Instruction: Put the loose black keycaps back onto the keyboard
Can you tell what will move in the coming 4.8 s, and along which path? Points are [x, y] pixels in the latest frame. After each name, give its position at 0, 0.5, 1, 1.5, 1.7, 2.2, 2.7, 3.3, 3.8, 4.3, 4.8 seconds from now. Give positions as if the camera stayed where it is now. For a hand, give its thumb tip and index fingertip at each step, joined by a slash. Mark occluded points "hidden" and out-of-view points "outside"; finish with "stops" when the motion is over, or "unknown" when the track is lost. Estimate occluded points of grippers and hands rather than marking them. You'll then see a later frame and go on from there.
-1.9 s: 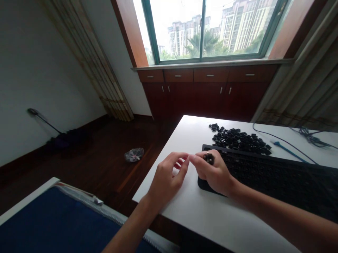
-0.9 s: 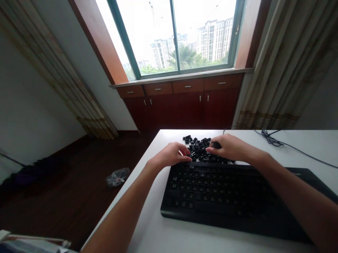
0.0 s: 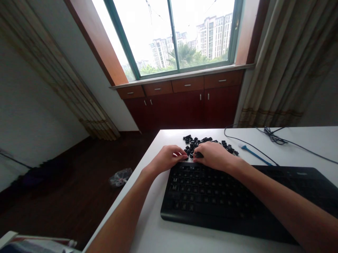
black handheld tool: [199, 155] [218, 143] [221, 147] [220, 145] [220, 143] [211, 140] [211, 139] [216, 146] outside [262, 252] [258, 236]
left hand: [188, 156]/[187, 157] [190, 156]/[189, 156] [189, 155]/[189, 155] [190, 152]/[189, 154] [189, 149]/[188, 151] [187, 142]/[187, 145] [187, 150]/[183, 151] [184, 156]/[184, 159] [199, 208]/[199, 191] stops
right hand: [195, 160]/[196, 159] [202, 137]/[203, 142] [204, 135]/[201, 137] [199, 135]/[200, 141] [199, 138]/[201, 141] [198, 147]/[196, 141] [197, 146]/[198, 144] [203, 150]/[204, 149] [245, 229]/[234, 225] [243, 228]/[234, 229] [243, 219]/[233, 218]

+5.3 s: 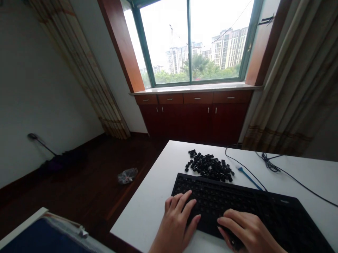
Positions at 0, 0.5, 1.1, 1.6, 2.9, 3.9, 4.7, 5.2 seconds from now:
left hand: [195, 214]/[197, 202] [197, 210]/[197, 198] [200, 211]/[199, 193] [199, 211]/[200, 193] [198, 211]/[198, 193] [199, 209]/[194, 192] [199, 210]/[198, 191] [200, 210]/[201, 193]

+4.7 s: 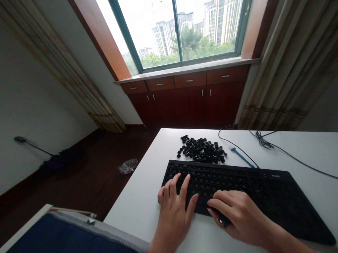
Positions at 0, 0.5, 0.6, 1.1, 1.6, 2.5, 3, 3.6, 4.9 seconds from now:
black handheld tool: [224, 219] [224, 220] [224, 220] [223, 220] [224, 212] [224, 207] [224, 202] [220, 195] [211, 189]
left hand: [190, 195]/[189, 176] [191, 195]/[191, 178] [191, 195]/[191, 179] [191, 195]/[191, 178] [198, 199]/[196, 179] [200, 200]/[197, 178] [206, 218]/[201, 180] [192, 207]/[200, 178] [168, 153]/[176, 156]
right hand: [214, 210]/[209, 208] [214, 209]/[209, 207] [214, 209]/[209, 207] [214, 210]/[209, 208] [216, 205]/[210, 198] [217, 199]/[210, 190] [217, 197]/[213, 193] [217, 189]/[209, 183] [210, 185]/[200, 183]

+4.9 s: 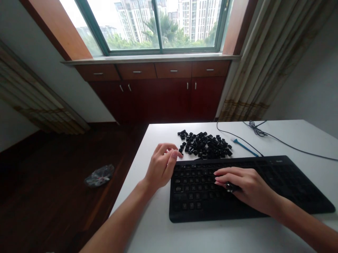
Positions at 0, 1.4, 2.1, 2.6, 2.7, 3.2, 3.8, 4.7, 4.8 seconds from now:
black handheld tool: [231, 187] [253, 164] [266, 168] [265, 173] [266, 173] [253, 181] [220, 154] [206, 155] [193, 154]
black keycap: [180, 155] hidden [177, 150] [168, 150] [173, 149] [187, 154] [194, 162] [169, 160] [169, 160]
black keycap: [181, 150] [181, 150] [180, 146] [177, 145] [177, 139] [189, 145] [197, 157] [164, 142] [160, 146]
left hand: [175, 154]/[183, 157] [183, 153]/[181, 144] [185, 150]/[184, 143] [182, 147]/[180, 143] [179, 142]/[177, 139] [187, 144]/[190, 144] [198, 151]/[201, 152] [161, 139]/[163, 137] [158, 139]/[159, 137]
right hand: [228, 183]/[218, 183] [232, 159]/[244, 174] [243, 161]/[254, 177] [243, 167]/[251, 180] [243, 167]/[250, 180] [232, 176]/[243, 184] [207, 157]/[201, 151] [200, 155]/[196, 155] [188, 156]/[185, 156]

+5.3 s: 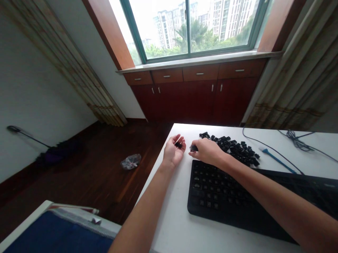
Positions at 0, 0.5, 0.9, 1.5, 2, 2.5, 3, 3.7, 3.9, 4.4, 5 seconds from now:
black handheld tool: [194, 148] [220, 200] [226, 196] [226, 192] [225, 189] [232, 171] [229, 178] [228, 182] [229, 179] [230, 180] [228, 186]
black keycap: [191, 152] hidden hidden hidden hidden [220, 164] hidden hidden hidden [215, 175] hidden
black keycap: [178, 145] [186, 148] [192, 150] [192, 151] stops
left hand: [177, 137]/[179, 136] [197, 142]/[198, 141] [195, 147]/[198, 142] [197, 148]/[196, 140] [197, 147]/[197, 141] [198, 144]/[197, 141] [198, 145]/[197, 141] [199, 145]/[200, 142] stops
right hand: [191, 153]/[193, 150] [222, 192]/[204, 189] [218, 196]/[210, 184] [221, 187]/[211, 185] [232, 190]/[211, 179] [230, 172]/[219, 166] [224, 178]/[217, 174] [225, 181]/[212, 172] [223, 178]/[217, 175] [223, 180]/[220, 177] [217, 184]/[211, 181]

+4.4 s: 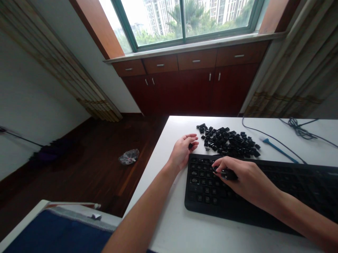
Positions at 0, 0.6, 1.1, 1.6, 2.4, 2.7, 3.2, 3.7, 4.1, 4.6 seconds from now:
black handheld tool: [229, 174] [227, 181] [221, 188] [220, 190] [219, 195] [219, 196] [219, 194] [243, 177] [212, 172] [218, 168]
left hand: [196, 138]/[196, 136] [196, 139]/[196, 136] [196, 139]/[197, 136] [196, 139]/[197, 136] [196, 139]/[197, 137] [196, 139]/[198, 137] [196, 139]/[198, 137] [195, 140]/[196, 136] [191, 143]/[190, 133] [190, 139]/[189, 132]
right hand: [222, 174]/[218, 172] [215, 180]/[208, 176] [224, 185]/[205, 184] [214, 186]/[204, 181] [217, 187]/[206, 187] [217, 187]/[208, 190] [217, 188]/[204, 187] [213, 171]/[224, 184] [185, 164]/[208, 187] [190, 163]/[212, 186]

